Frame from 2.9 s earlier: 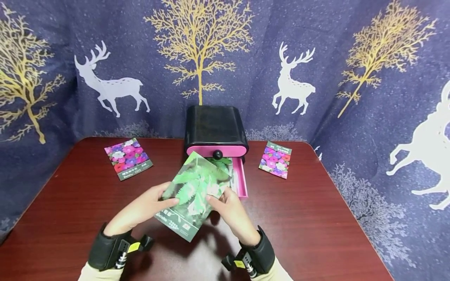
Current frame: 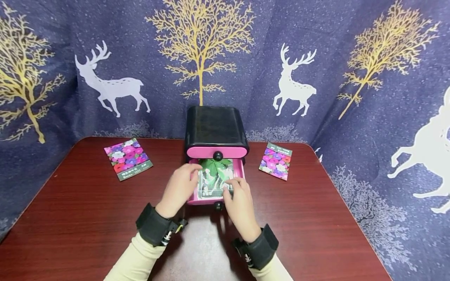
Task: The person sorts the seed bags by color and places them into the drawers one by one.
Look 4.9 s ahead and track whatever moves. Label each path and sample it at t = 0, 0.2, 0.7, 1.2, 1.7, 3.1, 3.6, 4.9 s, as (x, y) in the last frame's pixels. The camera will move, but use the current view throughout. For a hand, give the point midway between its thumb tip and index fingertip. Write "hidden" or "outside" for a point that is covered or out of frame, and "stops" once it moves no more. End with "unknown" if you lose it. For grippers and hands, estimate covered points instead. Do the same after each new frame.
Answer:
pink drawer with black knob: (217, 184) (217, 184) (217, 184) (217, 184) (217, 182) (217, 167) stops
left hand: (198, 170) (188, 157) (193, 146) stops
right hand: (224, 187) (228, 199) (217, 211) (217, 212) (217, 208) (216, 171) (215, 170) (212, 189)

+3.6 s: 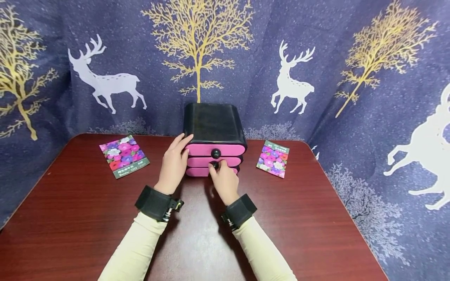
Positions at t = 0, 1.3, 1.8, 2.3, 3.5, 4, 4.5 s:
pink drawer with black knob: (207, 172) (211, 177) (212, 181) (212, 183) (217, 182) stops
left hand: (189, 142) (189, 142) (189, 142) (189, 142) (117, 149) (113, 159) (125, 166)
right hand: (213, 168) (210, 188) (211, 198) (212, 203) stops

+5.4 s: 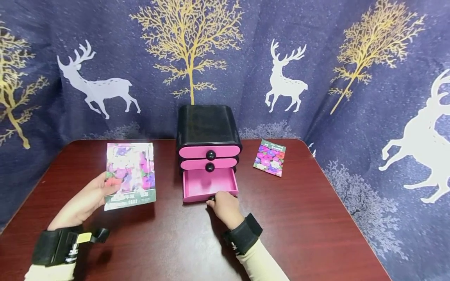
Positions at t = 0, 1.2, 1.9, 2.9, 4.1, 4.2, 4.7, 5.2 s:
pink and purple flower seed packet: (130, 176) (190, 209) (204, 194) (205, 180) stops
left hand: (120, 180) (173, 194) (192, 191) (193, 185) (197, 186) (198, 186) (211, 202) (218, 206)
right hand: (210, 206) (205, 194) (215, 186) (216, 184) (212, 186) (213, 186) (240, 172) (274, 170)

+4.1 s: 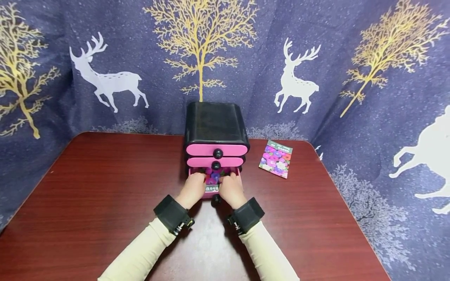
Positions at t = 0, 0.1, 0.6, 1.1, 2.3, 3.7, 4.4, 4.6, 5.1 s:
pink and purple flower seed packet: (276, 158) (276, 158) (276, 158) (276, 158) (276, 160) (257, 203) (231, 230) (226, 229) (212, 210)
left hand: (203, 184) (204, 184) (218, 201) (223, 205) (220, 204) (222, 189) (218, 206) (216, 212) (198, 200)
right hand: (218, 184) (219, 184) (247, 172) (281, 171) (283, 169) (273, 207) (242, 217) (237, 213) (239, 196)

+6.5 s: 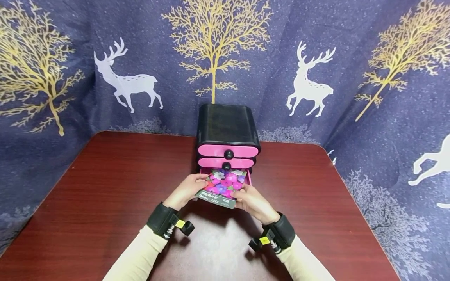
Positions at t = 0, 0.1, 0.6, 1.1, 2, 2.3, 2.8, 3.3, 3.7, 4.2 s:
pink and purple flower seed packet: (223, 187) (224, 186) (222, 178) stops
left hand: (208, 180) (208, 180) (207, 176) (211, 179) (217, 179) (205, 165) (201, 143) (209, 141) stops
right hand: (229, 191) (229, 190) (234, 179) (234, 180) (234, 182) (241, 193) (230, 206) (225, 206) (224, 205) (225, 198)

